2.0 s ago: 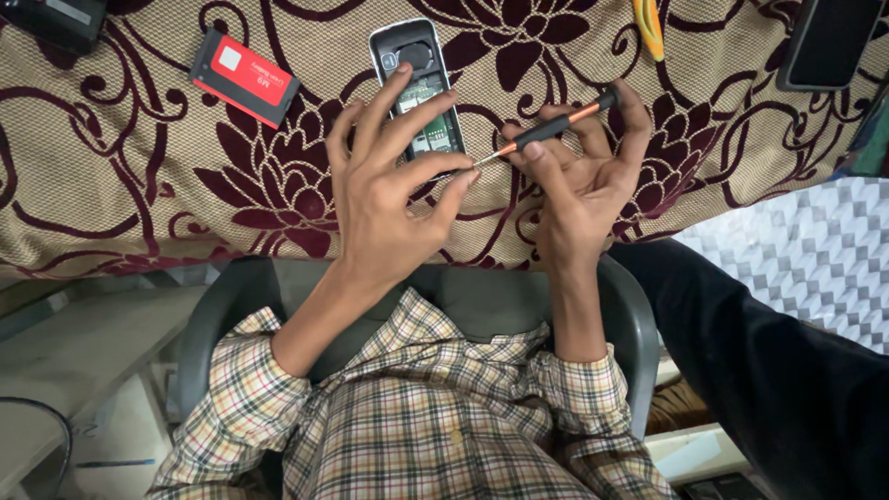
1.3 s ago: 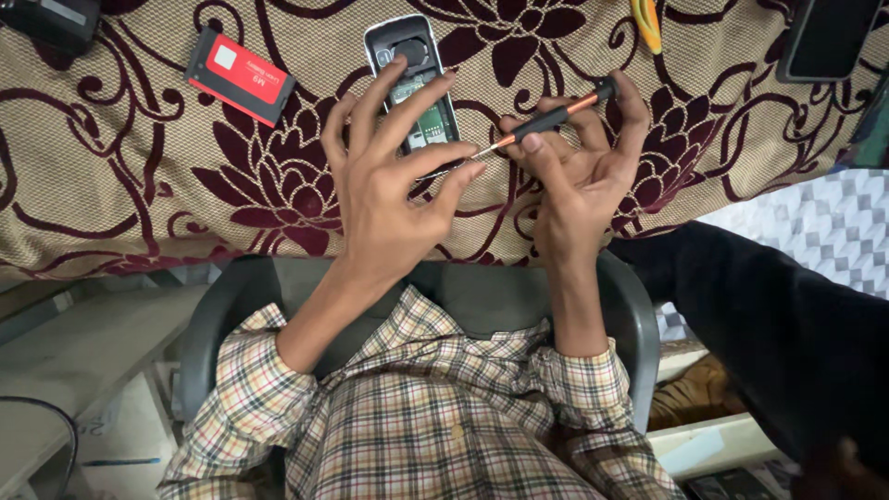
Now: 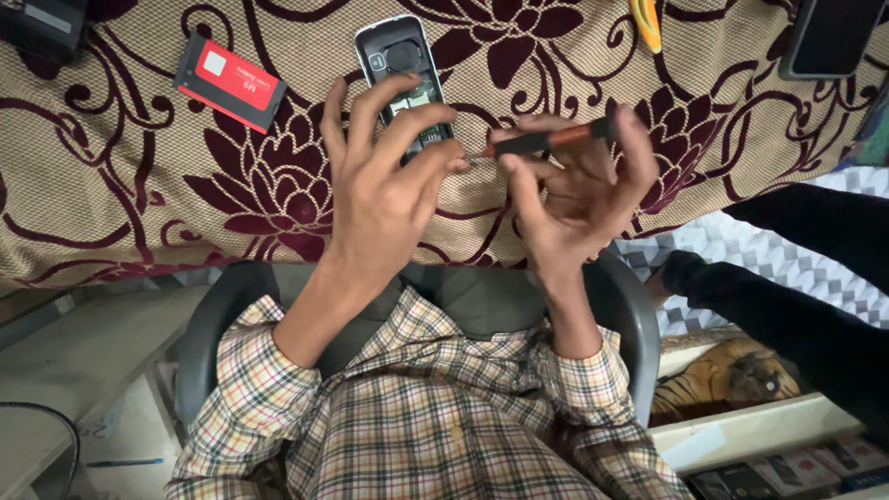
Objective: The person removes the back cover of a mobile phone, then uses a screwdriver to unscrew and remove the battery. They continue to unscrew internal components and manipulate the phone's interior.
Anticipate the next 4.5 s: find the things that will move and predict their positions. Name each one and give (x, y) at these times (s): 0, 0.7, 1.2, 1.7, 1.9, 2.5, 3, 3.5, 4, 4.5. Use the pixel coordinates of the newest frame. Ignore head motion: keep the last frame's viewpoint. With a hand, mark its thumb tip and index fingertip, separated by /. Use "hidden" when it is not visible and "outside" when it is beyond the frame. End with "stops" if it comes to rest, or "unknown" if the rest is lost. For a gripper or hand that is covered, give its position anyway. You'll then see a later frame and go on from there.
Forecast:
mobile phone with exposed circuit board: (406, 93) (413, 94) (413, 96) (412, 98) (415, 98) (414, 94) (449, 84) (449, 84) (433, 83) (453, 84)
orange and black screwdriver: (545, 140) (527, 145) (530, 141) (532, 140) (512, 148) (494, 147) (522, 150) (519, 149) (499, 152) (484, 160)
left hand: (456, 160)/(453, 156) (446, 190)/(442, 134) (450, 186)/(439, 140) (449, 189)/(438, 145) (450, 187)/(438, 146) (444, 180)/(436, 144) (466, 209)/(467, 174) (476, 308)/(490, 274) (399, 207)/(430, 145) (403, 176)/(428, 133)
right hand: (513, 151)/(620, 112) (503, 159)/(583, 118) (509, 151)/(597, 110) (509, 152)/(602, 112) (493, 157)/(561, 122) (479, 156)/(529, 121) (492, 151)/(561, 130) (520, 164)/(555, 133) (483, 161)/(541, 135) (470, 169)/(518, 138)

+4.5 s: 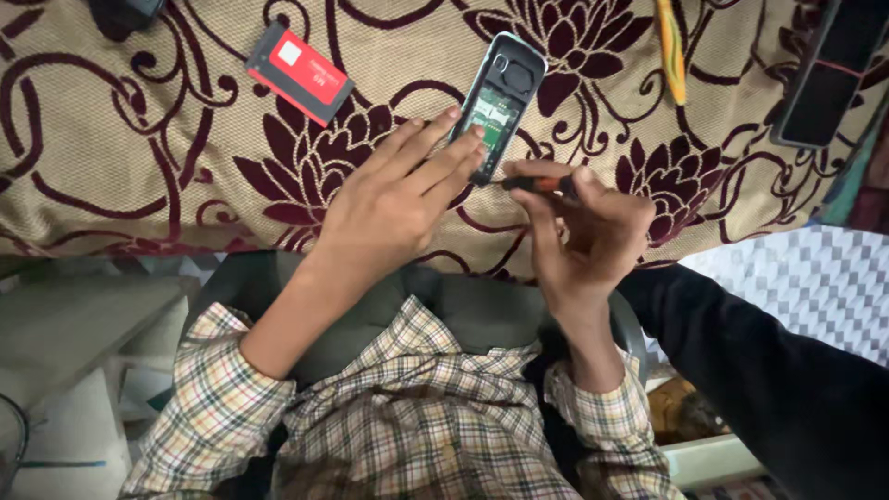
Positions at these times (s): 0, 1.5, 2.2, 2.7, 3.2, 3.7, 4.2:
orange and black screwdriver: (538, 183) (528, 188) (526, 196) (528, 191) (533, 189) (531, 197) (541, 205)
left hand: (441, 188)/(473, 151) (458, 186)/(481, 153) stops
right hand: (516, 190)/(582, 168) (515, 191)/(558, 187) (528, 196)/(556, 187) (515, 196)/(562, 188) (523, 203)/(571, 179) (525, 199)/(577, 201) (510, 192)/(613, 238)

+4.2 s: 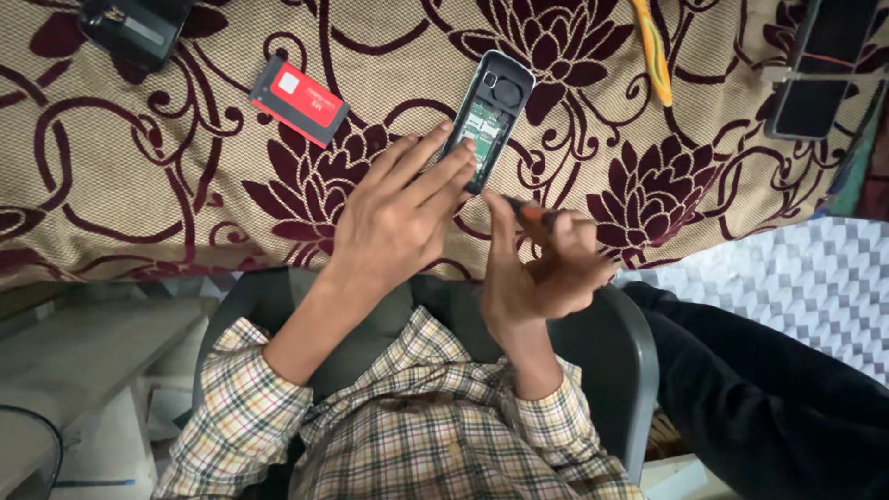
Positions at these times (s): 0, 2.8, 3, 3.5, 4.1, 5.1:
mobile phone with exposed circuit board: (488, 121) (469, 137) (469, 137) (480, 172) (472, 154) (468, 153)
orange and black screwdriver: (525, 211) hidden (584, 21) (624, 143) (588, 166) (584, 172)
left hand: (451, 195)/(466, 165) (330, 122)/(317, 89) (433, 187)/(393, 124) (429, 205)/(472, 145) (423, 186)/(461, 145) (431, 178)/(460, 145)
right hand: (497, 201)/(593, 238) outside (603, 44)/outside (631, 150)/(700, 123) (598, 171)/(657, 136) (583, 178)/(649, 160)

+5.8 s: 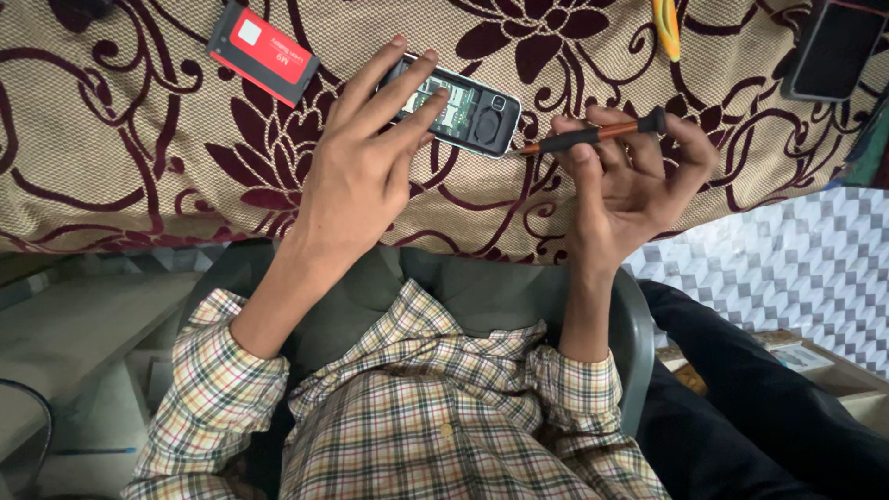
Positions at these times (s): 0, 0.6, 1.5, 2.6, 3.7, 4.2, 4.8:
orange and black screwdriver: (585, 136) (582, 139) (541, 161) (543, 161) (555, 157) (539, 156) (543, 165)
right hand: (586, 139)/(661, 128) (576, 145)/(649, 137) (527, 162)/(594, 157) (528, 177)/(583, 171) (533, 160)/(593, 170) (537, 161)/(581, 162) (528, 163)/(581, 183)

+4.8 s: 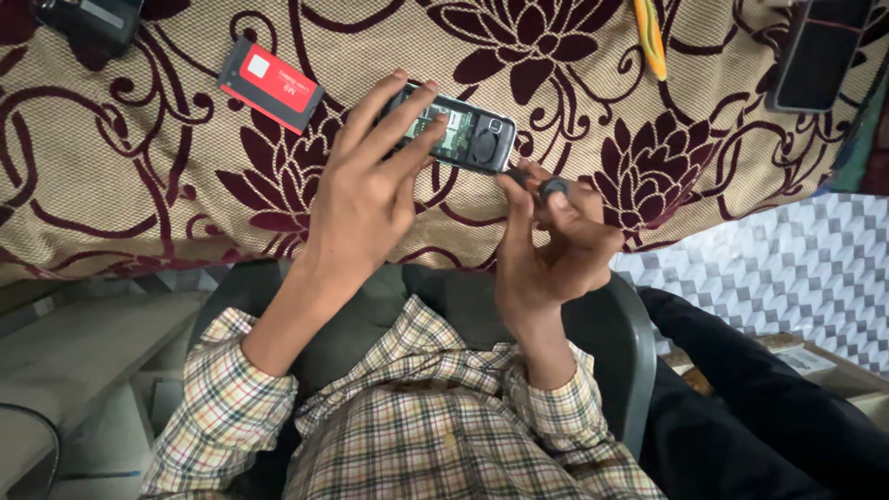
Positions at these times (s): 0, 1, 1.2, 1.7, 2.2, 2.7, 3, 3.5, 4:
orange and black screwdriver: (531, 182) (555, 175) (540, 186) (532, 188) (551, 185) (546, 173) (539, 190) (538, 183) (553, 190)
right hand: (517, 181)/(566, 199) (530, 175)/(594, 200) (508, 172)/(569, 195) (528, 191)/(573, 204) (534, 183)/(587, 205) (522, 186)/(584, 197) (534, 198)/(591, 201) (521, 180)/(579, 203) (524, 167)/(591, 201)

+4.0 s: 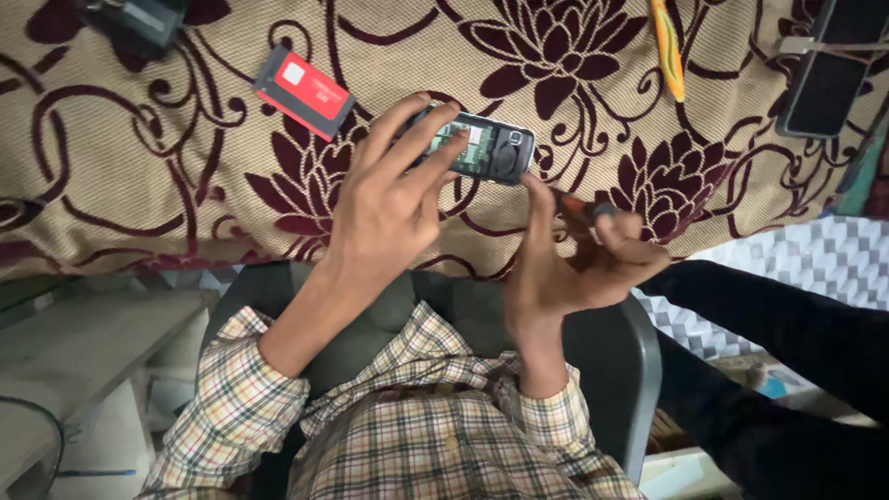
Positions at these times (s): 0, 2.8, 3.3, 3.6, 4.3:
orange and black screwdriver: (572, 206) hidden (605, 156) (577, 163) (558, 171)
left hand: (442, 173)/(459, 136) (434, 187)/(462, 148) (496, 214)/(474, 133) (494, 222)/(498, 153) (483, 220)/(495, 162)

